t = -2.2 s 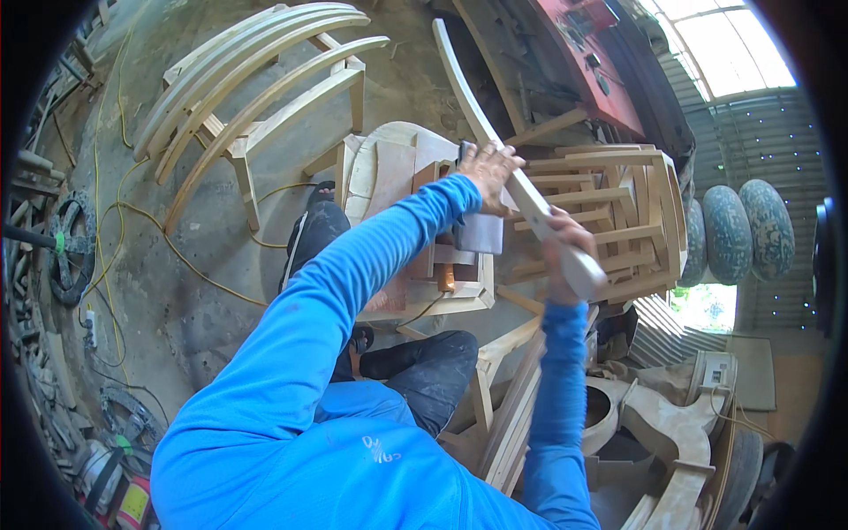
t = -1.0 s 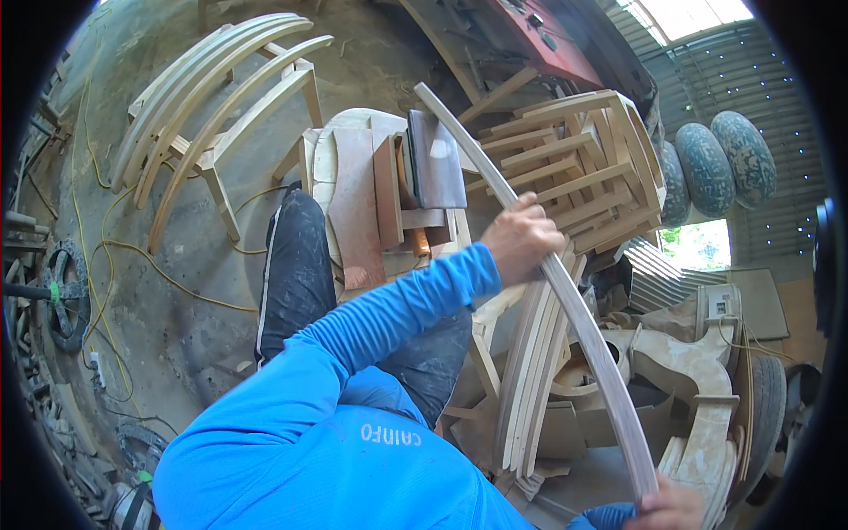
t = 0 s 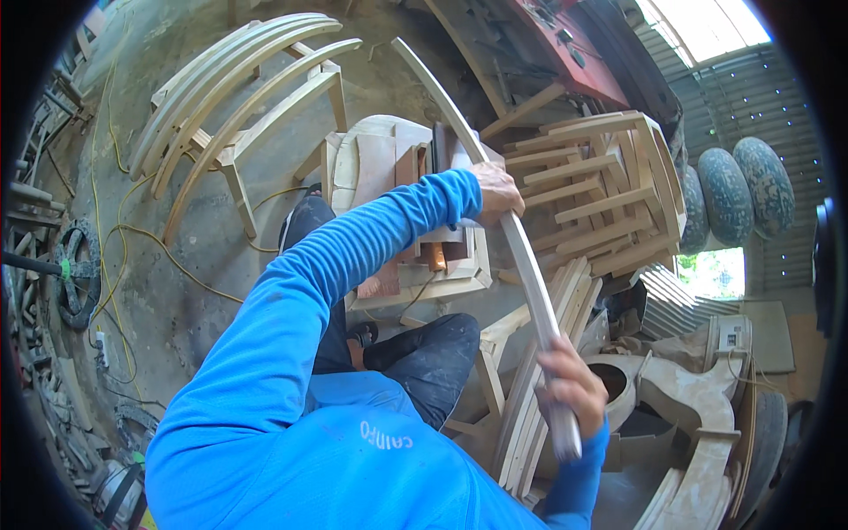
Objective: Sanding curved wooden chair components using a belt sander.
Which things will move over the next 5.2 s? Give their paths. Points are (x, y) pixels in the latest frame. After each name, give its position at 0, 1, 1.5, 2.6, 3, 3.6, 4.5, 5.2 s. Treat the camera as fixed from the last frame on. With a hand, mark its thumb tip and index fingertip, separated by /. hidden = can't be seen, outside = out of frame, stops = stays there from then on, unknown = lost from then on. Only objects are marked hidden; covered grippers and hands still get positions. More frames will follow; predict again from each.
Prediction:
curved wooden chair slat: (509, 223) (525, 250) (490, 133) (691, 334) (538, 359) (501, 309) (473, 146) (483, 259)
left hand: (489, 225)/(506, 220) (526, 341)/(560, 321) (462, 287)/(476, 250) (701, 369)/(701, 317) (538, 371)/(556, 352) (491, 337)/(507, 320) (464, 241)/(465, 201) (513, 249)/(512, 209)
right hand: (537, 392)/(549, 394) (532, 421)/(553, 383) (490, 196)/(510, 167) (522, 427)/(561, 410) (626, 452)/(666, 458) (490, 458)/(507, 444) (498, 222)/(508, 212) (502, 415)/(513, 399)

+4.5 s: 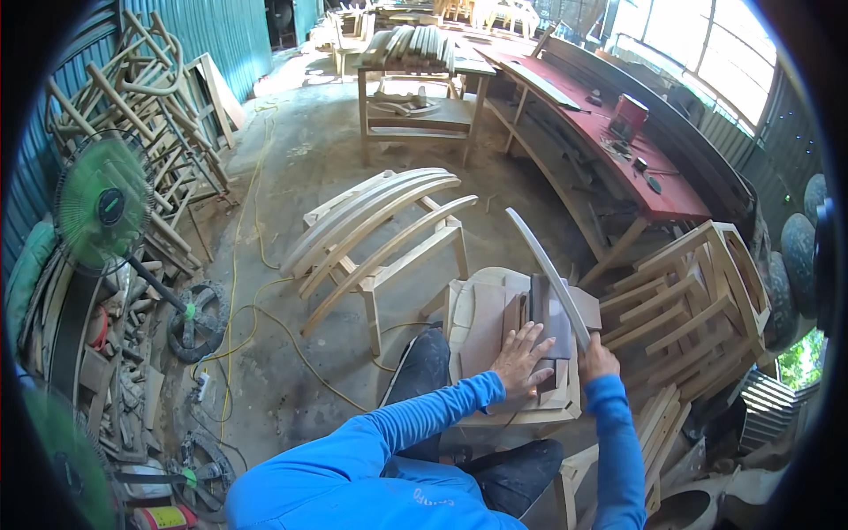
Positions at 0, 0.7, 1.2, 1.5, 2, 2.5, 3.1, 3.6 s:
curved wooden chair slat: (562, 291) (565, 385) (570, 385) (572, 332) (552, 281) (582, 391) (597, 371) (556, 259)
left hand: (550, 370)/(552, 338) (586, 374)/(588, 342) (586, 366)/(583, 345) (576, 346)/(571, 320) (545, 347)/(540, 322) (594, 374)/(593, 341) (611, 373)/(603, 349) (579, 358)/(576, 328)
right hand: (582, 355)/(591, 346) (566, 529)/(580, 514) outside/(594, 526) (587, 428)/(599, 411) (567, 319)/(570, 309) outside outside (570, 329)/(571, 313)

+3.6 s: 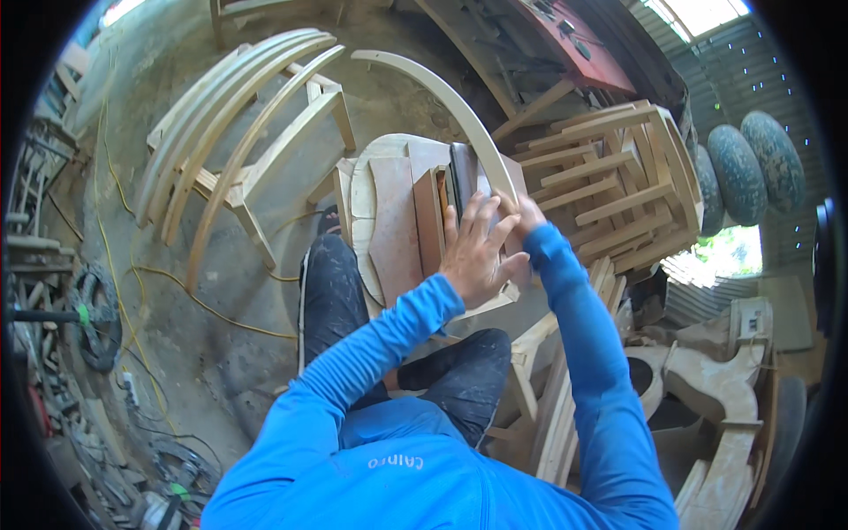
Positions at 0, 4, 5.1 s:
curved wooden chair slat: (470, 126) (227, 156) (227, 156)
curved wooden chair slat: hidden (530, 227) (581, 305)
left hand: (525, 259)/(512, 217) (514, 235)/(517, 201) (574, 301)/(575, 290)
right hand: (492, 210)/(490, 190) (704, 368)/(706, 356) (712, 502)/(728, 488)

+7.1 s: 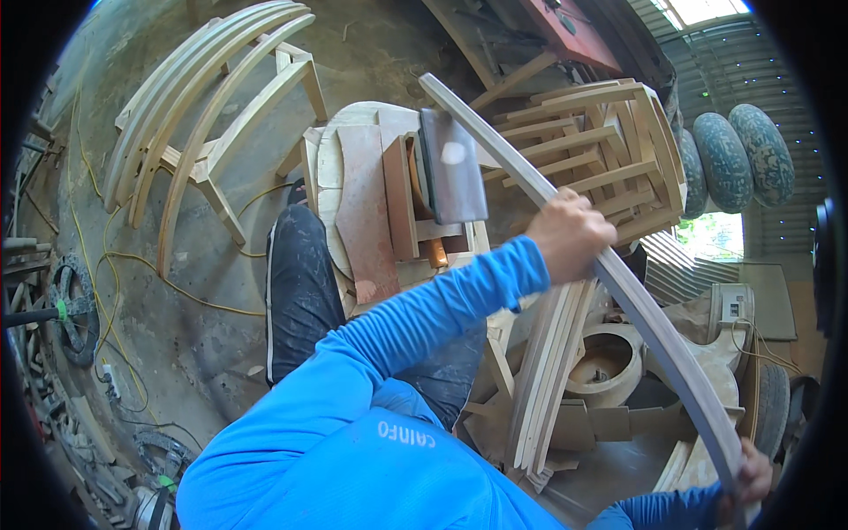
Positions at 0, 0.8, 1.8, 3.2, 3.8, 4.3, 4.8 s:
curved wooden chair slat: (610, 265) (504, 216) (514, 285) (486, 344) (523, 390) (517, 385) (492, 312)
left hand: (597, 261)/(595, 242) (514, 282)/(529, 270) (558, 280)/(531, 266) (467, 229)/(468, 252) (475, 208)/(489, 197) (453, 185)/(480, 197) (479, 222)/(474, 231)
right hand: (718, 513)/(741, 493) (551, 349)/(542, 329) (501, 454)/(518, 433) (531, 434)/(538, 420) (545, 430)/(543, 422) (534, 433)/(539, 419) (524, 422)/(524, 401)

